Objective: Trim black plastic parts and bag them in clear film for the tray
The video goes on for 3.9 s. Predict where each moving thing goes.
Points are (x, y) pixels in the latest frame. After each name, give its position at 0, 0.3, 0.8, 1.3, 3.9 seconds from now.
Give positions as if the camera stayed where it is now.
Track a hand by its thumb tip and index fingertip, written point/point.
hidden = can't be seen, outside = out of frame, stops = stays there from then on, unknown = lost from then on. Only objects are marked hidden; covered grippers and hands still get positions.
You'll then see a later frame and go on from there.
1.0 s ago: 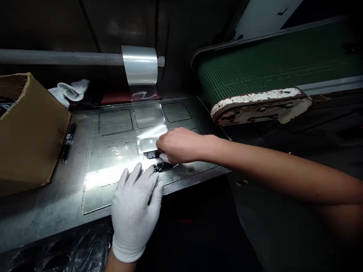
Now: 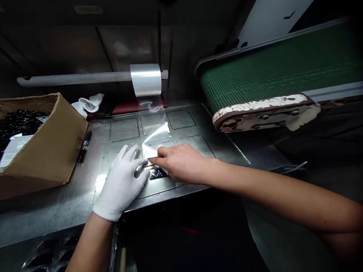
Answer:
black plastic part: (158, 174) (158, 174) (161, 181) outside hidden
white utility knife: (164, 166) (201, 160) (212, 143) (216, 144) (216, 144)
left hand: (148, 168)/(149, 162) (148, 168)/(149, 164) (158, 181)/(166, 180) outside unknown
right hand: (165, 163)/(153, 161) (212, 158)/(191, 156) (224, 156)/(213, 143) outside (102, 108)/(111, 98)

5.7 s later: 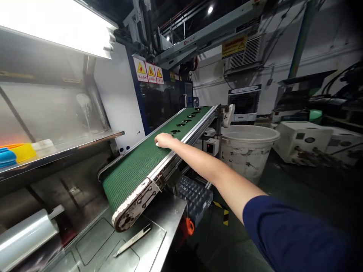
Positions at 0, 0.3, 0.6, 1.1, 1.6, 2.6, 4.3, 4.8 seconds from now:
black plastic part: hidden hidden (152, 143) hidden outside outside hidden hidden
right hand: (156, 146)/(158, 143) (155, 152)/(157, 148) (148, 152)/(148, 148) unknown

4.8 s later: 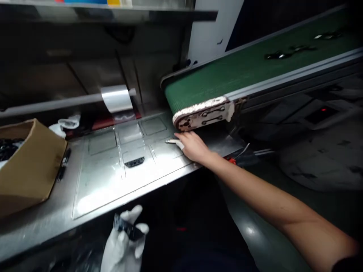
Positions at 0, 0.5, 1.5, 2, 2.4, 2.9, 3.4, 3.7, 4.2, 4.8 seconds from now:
black plastic part: hidden (137, 239) (146, 245) (147, 237) (158, 233) (163, 234) (156, 245) (135, 236) (136, 238) (127, 247)
white utility knife: (179, 143) (160, 215) (161, 232) (165, 236) (164, 208) (163, 208) (162, 218) (161, 225) (162, 226) (157, 219)
right hand: (184, 144)/(176, 137) (163, 214)/(154, 217) (168, 266)/(164, 234) (163, 267)/(172, 234) (174, 203)/(157, 202) (171, 198)/(162, 199) (165, 207)/(173, 218) (171, 213)/(170, 220) (173, 214)/(172, 221) (173, 209)/(166, 216)

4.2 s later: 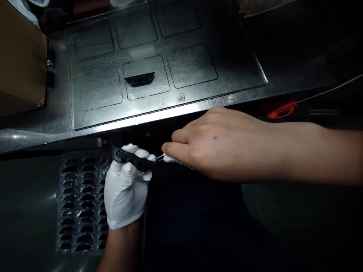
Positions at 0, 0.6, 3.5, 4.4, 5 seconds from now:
black plastic part: (133, 159) (118, 166) hidden (173, 146) (135, 143)
white utility knife: (167, 156) (162, 148) hidden (241, 56) (241, 56)
orange air blow gun: (282, 110) (282, 110) hidden outside (294, 103)
left hand: (130, 161)/(131, 148) (128, 167)/(118, 152) unknown
right hand: (184, 147)/(181, 154) (187, 141)/(174, 148) unknown

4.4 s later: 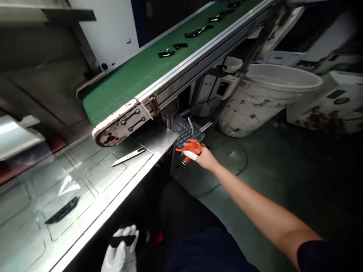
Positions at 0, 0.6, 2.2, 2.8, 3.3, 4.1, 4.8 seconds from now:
black plastic part: (62, 211) (62, 211) (62, 205) (64, 195) (77, 222) (65, 232) (70, 225)
black plastic part: (123, 241) outside (84, 184) (97, 184) (74, 195) (60, 217) (64, 213)
orange air blow gun: (192, 148) (176, 152) stops
clear film strip on a roll: (51, 178) (51, 178) (51, 178) (48, 170) (47, 184) (58, 182) (47, 182)
left hand: (121, 238)/(119, 230) outside (46, 213)/(59, 205) (52, 206)/(66, 194) (75, 234)/(77, 219) (81, 242)/(76, 227) (24, 264)/(19, 251)
right hand: (184, 152)/(183, 150) outside (103, 182)/(93, 185) (112, 184)/(107, 185) (95, 190)/(86, 192) (75, 203)/(73, 205) (138, 154)/(127, 155)

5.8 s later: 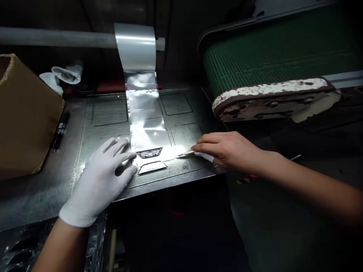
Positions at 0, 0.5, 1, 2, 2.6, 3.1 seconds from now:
black plastic part: (153, 167) (150, 176) (133, 230) (83, 248) hidden hidden
white utility knife: (196, 153) (205, 135) (208, 135) stops
clear film strip on a roll: (144, 115) (144, 115) (144, 115) (144, 115) (144, 115) (148, 103)
left hand: (137, 165)/(139, 156) (148, 176)/(155, 175) (132, 242)/(134, 231) (81, 243)/(79, 251) (155, 166)/(157, 160) (148, 158)/(156, 151)
right hand: (213, 151)/(193, 151) (219, 142)/(211, 130) (140, 261)/(143, 245) unknown

